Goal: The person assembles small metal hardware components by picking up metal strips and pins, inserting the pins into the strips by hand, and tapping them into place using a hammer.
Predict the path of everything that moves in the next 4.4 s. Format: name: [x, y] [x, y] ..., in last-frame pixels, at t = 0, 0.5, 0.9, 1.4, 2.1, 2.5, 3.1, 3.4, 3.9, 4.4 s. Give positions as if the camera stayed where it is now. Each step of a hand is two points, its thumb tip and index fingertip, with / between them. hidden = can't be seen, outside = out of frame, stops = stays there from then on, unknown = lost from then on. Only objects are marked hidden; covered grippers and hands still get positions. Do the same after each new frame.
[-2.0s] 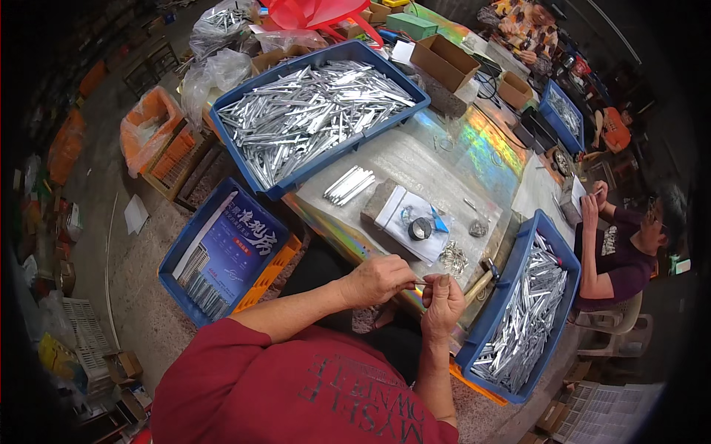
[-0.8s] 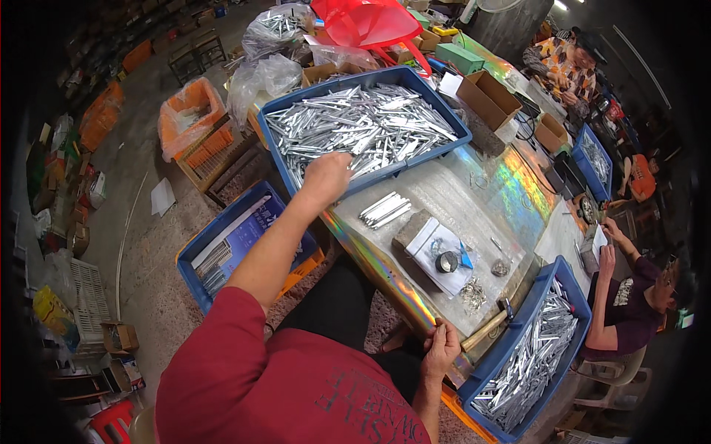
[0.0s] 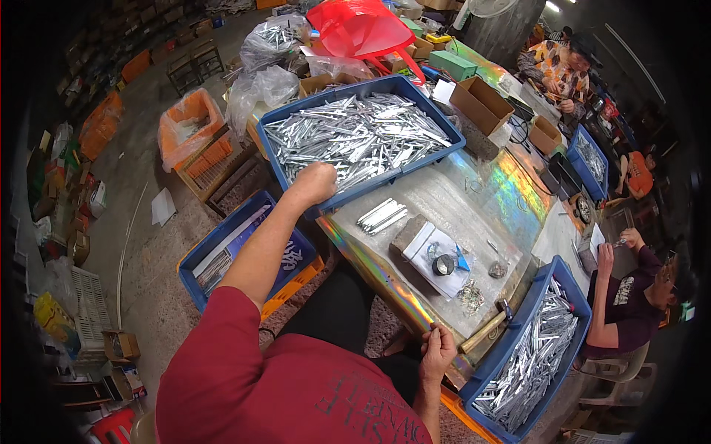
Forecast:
silver metal strip: hidden [341, 177] [407, 267] [429, 299] [422, 291] [420, 292] [421, 293] [424, 298] [440, 303] [436, 304]
small metal pin: hidden hidden hidden hidden hidden hidden [474, 313] [472, 316] [441, 318] [434, 321]
left hand: [331, 186]/[330, 182] [338, 152]/[339, 152] [403, 237]/[402, 237] [431, 310]/[436, 309] [425, 309]/[425, 307] [422, 311]/[422, 310] [424, 313]/[423, 312] [426, 316]/[427, 314] [436, 318]/[437, 320] [432, 323]/[428, 325]
right hand: [437, 329]/[433, 323] [435, 331]/[430, 326] [418, 316]/[412, 311] [426, 324]/[416, 325] [469, 315]/[472, 316] [469, 319]/[469, 320] [476, 315]/[475, 312] [478, 315]/[473, 316] [446, 318]/[441, 321] [436, 321]/[430, 326]

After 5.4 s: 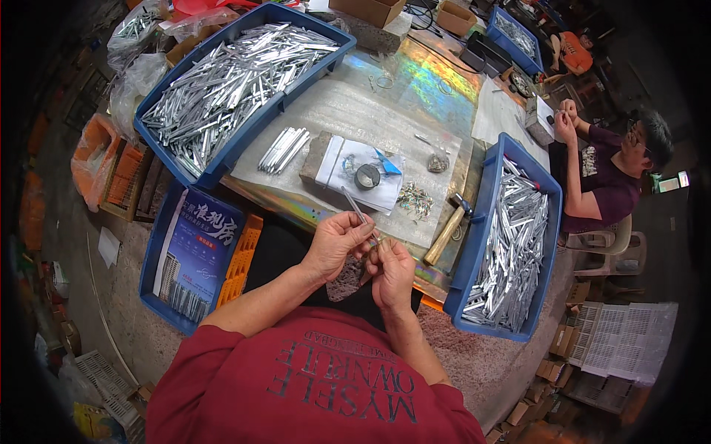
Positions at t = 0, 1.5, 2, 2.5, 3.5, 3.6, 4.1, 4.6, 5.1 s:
silver metal strip: [359, 213] [338, 167] [347, 153] [353, 157] [372, 179] [371, 185] [374, 183] [376, 189] [377, 188]
wooden-handled hammer: [448, 229] [448, 229] [448, 229] [448, 229] [448, 229] [448, 229] [456, 228] [401, 200] [428, 183]
left hand: [368, 224]/[371, 223] [354, 179]/[356, 179] [357, 164]/[357, 162] [361, 167]/[360, 164] [370, 174]/[368, 169] stops
right hand: [386, 238]/[380, 248] [381, 240]/[374, 239] [386, 249]/[379, 250] [388, 250]/[381, 251] [367, 205]/[372, 185] [374, 218]/[387, 191] [447, 239]/[451, 231] [409, 238]/[423, 205] [436, 225]/[444, 188]

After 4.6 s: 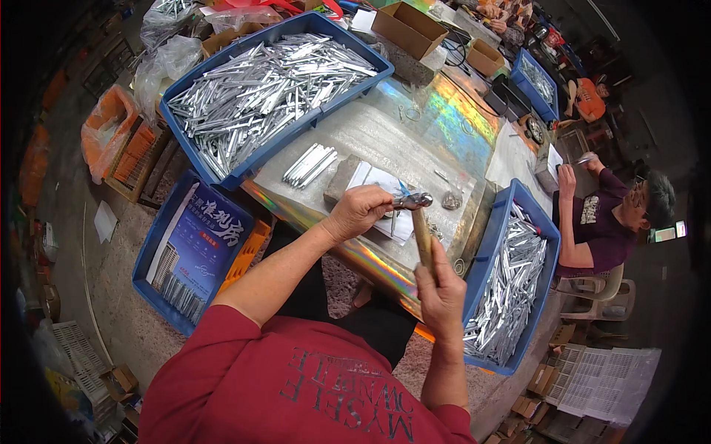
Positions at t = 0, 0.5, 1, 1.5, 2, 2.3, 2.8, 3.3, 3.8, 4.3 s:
silver metal strip: [394, 218] [396, 217] [396, 217] [393, 207] [378, 195] [399, 255] [392, 273] [389, 269] [316, 195] [308, 154]
wooden-handled hammer: [421, 233] [451, 223] [448, 229] [456, 264] stops
left hand: [390, 206]/[390, 202] [393, 207]/[394, 201] [390, 209]/[391, 204] [392, 197]/[391, 192] [385, 195]/[384, 200] [394, 250]/[392, 250] [388, 275]/[389, 266] [371, 272]/[374, 266] [317, 198]/[312, 195] [305, 171]/[299, 172]
right hand: [422, 269]/[439, 240] [451, 261]/[464, 229] [445, 262]/[461, 235] [456, 270]/[460, 258] [442, 276]/[453, 272] [402, 270]/[416, 255] [396, 275]/[403, 272] [421, 260]/[400, 267] [415, 264]/[405, 258] [400, 273]/[390, 270]

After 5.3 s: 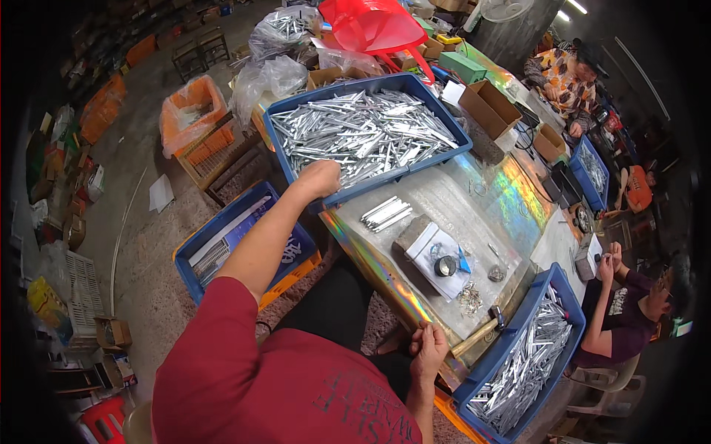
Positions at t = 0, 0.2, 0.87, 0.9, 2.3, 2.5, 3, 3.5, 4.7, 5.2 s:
silver metal strip: hidden [339, 175] [413, 282] [416, 290] [415, 295] [416, 296] [415, 297] [428, 309] [418, 289] [417, 290]
small metal pin: hidden hidden hidden hidden hidden [465, 306] [462, 317] [447, 322] hidden hidden
left hand: [335, 184]/[331, 180] [338, 176]/[336, 173] [414, 256]/[412, 254] [417, 263]/[415, 261] [419, 310]/[414, 315] [419, 311]/[414, 316] [418, 314]/[414, 317] [426, 324]/[425, 326] [425, 299]/[424, 303] [423, 300]/[425, 302]
right hand: [430, 325]/[422, 323] [431, 325]/[423, 323] [418, 324]/[412, 318] [416, 322]/[410, 317] [465, 311]/[468, 309] [466, 311]/[471, 306] [465, 316]/[464, 316] [458, 320]/[452, 321] [432, 320]/[424, 322] [434, 320]/[425, 319]

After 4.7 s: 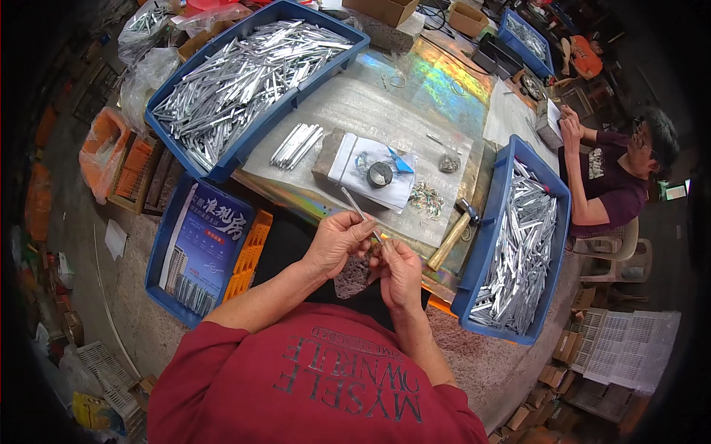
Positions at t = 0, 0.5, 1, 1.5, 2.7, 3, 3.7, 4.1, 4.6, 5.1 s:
silver metal strip: [360, 213] [359, 214] [364, 227] [356, 212] [361, 151] [362, 151] [364, 153] [384, 165] [379, 173] [382, 185]
left hand: [371, 222]/[372, 226] [370, 223]/[374, 224] [374, 236]/[377, 231] [371, 227]/[375, 226] [373, 162]/[372, 162] [373, 162]/[372, 161] [374, 163]/[373, 163] [385, 173]/[382, 167] stops
right hand: [390, 240]/[382, 247] [392, 240]/[382, 243] [389, 241]/[377, 235] [389, 239]/[382, 239] [390, 248]/[384, 249] [391, 247]/[384, 248] [396, 245]/[389, 246] [416, 182]/[414, 176] [378, 188]/[382, 174] [441, 239]/[461, 224]

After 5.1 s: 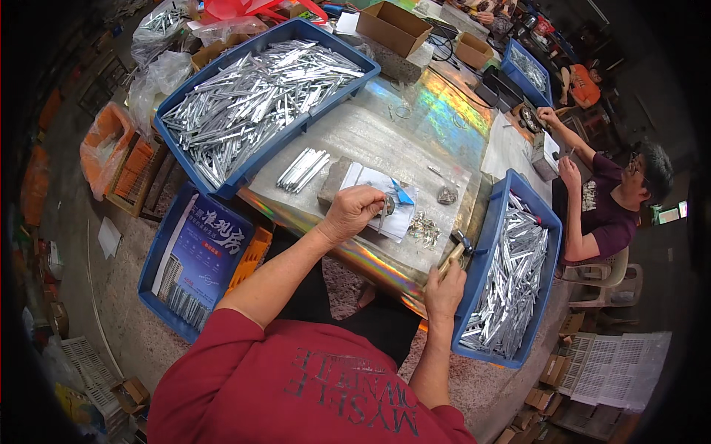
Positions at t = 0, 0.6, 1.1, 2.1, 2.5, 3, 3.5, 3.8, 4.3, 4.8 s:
silver metal strip: [383, 214] [385, 217] [387, 214] [386, 209] [369, 208] [377, 267] [378, 259] [303, 185] [299, 161] hidden
wooden-handled hammer: [451, 258] [421, 237] [425, 220] [455, 265] [446, 267] stops
left hand: [384, 205]/[382, 198] [384, 205]/[384, 200] [385, 206]/[384, 203] [387, 198]/[386, 193] [379, 203]/[377, 204] [380, 267]/[380, 261] [363, 256]/[359, 251] [306, 187]/[301, 188] [302, 174]/[293, 175] [245, 151]/[244, 148]
right hand: [435, 267]/[454, 253] [416, 271]/[431, 243] [431, 255]/[442, 224] [455, 272]/[461, 259] [437, 278]/[452, 270] [378, 275]/[387, 264] [400, 255]/[389, 256] [403, 262]/[395, 253] [398, 270]/[390, 265] [391, 275]/[383, 272]

